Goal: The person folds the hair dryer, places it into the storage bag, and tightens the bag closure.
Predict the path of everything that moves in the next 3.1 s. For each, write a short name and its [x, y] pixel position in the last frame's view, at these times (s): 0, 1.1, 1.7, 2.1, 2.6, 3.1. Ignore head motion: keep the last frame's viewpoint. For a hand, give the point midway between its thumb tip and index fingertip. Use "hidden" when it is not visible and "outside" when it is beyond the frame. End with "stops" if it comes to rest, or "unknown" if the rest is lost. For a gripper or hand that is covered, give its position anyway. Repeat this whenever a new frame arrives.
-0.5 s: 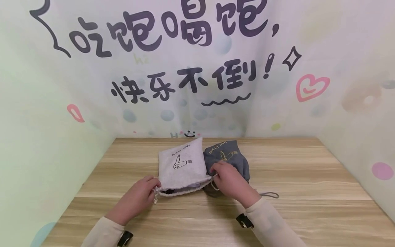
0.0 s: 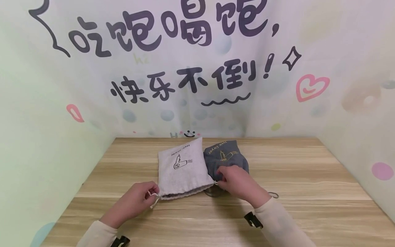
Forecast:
left hand: [156, 195] [145, 202] [139, 196] [134, 194] [130, 194] [126, 195]
right hand: [217, 180] [232, 182] [233, 179] [237, 178] [241, 178] [243, 178]

